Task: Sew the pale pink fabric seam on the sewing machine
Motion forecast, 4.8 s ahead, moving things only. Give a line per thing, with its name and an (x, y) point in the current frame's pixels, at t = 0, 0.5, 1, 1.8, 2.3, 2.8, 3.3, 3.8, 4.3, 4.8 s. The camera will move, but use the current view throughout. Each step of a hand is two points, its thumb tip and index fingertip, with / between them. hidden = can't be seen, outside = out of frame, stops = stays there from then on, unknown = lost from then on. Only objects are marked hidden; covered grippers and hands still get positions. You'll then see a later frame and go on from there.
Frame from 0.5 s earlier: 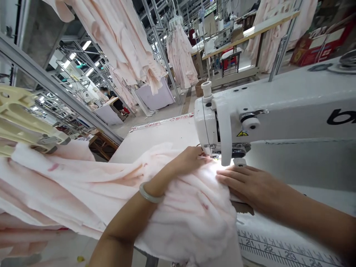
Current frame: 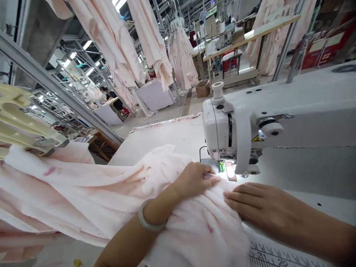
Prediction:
pale pink fabric garment: (156, 182) (157, 179) (159, 179) (160, 177) (160, 189) (159, 188) (158, 175) (155, 186) (153, 183) (152, 184)
left hand: (220, 180)/(213, 184) (220, 178)/(215, 178) (217, 173)/(215, 174) (214, 167)/(214, 168) (223, 213)/(224, 200) (222, 211)/(233, 205) (219, 185)/(225, 181) (210, 198)/(219, 191) (214, 183)/(214, 178) (213, 184)/(217, 181)
right hand: (242, 205)/(225, 203) (237, 198)/(224, 189) (238, 192)/(227, 190) (239, 188)/(222, 178) unknown

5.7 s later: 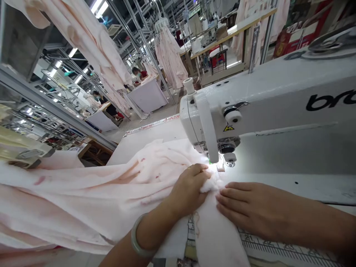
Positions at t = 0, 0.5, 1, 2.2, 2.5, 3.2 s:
left hand: (206, 185)/(214, 179) (204, 183)/(210, 187) (207, 195)/(220, 190) (207, 186)/(216, 179) (205, 186)/(216, 179) (208, 189)/(217, 182)
right hand: (230, 207)/(218, 208) (228, 207)/(218, 214) (227, 207)/(218, 215) (231, 197)/(213, 201) unknown

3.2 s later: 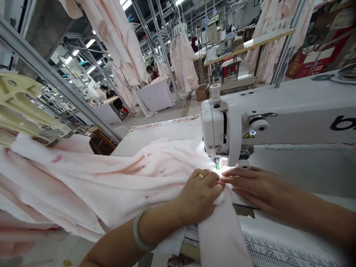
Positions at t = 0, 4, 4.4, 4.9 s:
pale pink fabric garment: (153, 177) (158, 194) (157, 180) (163, 181)
left hand: (212, 194)/(222, 187) outside (212, 195)/(215, 198) (216, 190)/(222, 193)
right hand: (234, 188)/(220, 185) outside outside unknown

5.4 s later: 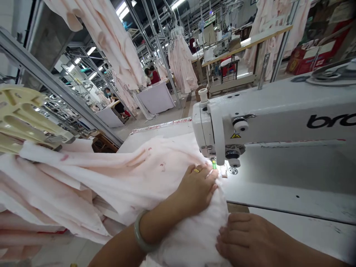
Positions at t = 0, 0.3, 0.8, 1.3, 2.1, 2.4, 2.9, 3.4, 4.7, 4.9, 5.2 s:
pale pink fabric garment: (159, 177) (159, 176) (159, 175) (160, 171) (162, 171) (164, 164) (163, 166) (161, 157) (162, 164) stops
left hand: (214, 185)/(218, 173) (208, 188)/(218, 175) (210, 192)/(219, 178) (213, 185)/(212, 190) (211, 188)/(220, 181) (209, 175)/(210, 173) (213, 187)/(210, 184) (196, 180)/(202, 181) (209, 190)/(212, 189) (205, 188)/(211, 185) (208, 185)/(211, 183)
right hand: (223, 249)/(223, 266) (224, 224)/(218, 242) (223, 207)/(214, 219) (225, 205)/(211, 205) (228, 200)/(219, 210) (225, 188)/(216, 195) (222, 179)/(218, 184) (221, 189)/(215, 191) (226, 194)/(221, 204) (225, 195)/(226, 204) (225, 196)/(226, 204)

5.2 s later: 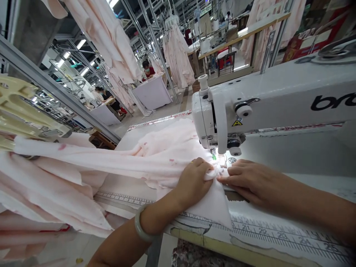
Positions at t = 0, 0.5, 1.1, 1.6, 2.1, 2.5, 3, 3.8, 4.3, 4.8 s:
left hand: (208, 176)/(211, 174) (210, 174)/(217, 176) (215, 179)/(218, 175) (211, 174)/(212, 176) (209, 166)/(212, 168) (210, 169)/(210, 173) (211, 169)/(211, 173) (215, 176)/(214, 181) (202, 173)/(206, 173) (216, 173)/(212, 175)
right hand: (225, 185)/(227, 193) (226, 184)/(225, 193) (229, 176)/(218, 175) (228, 172)/(219, 176) (225, 172)/(216, 166) (225, 179)/(219, 180) (220, 187)/(220, 183) (222, 194)/(222, 196) (222, 191)/(225, 193) (221, 189)/(223, 189)

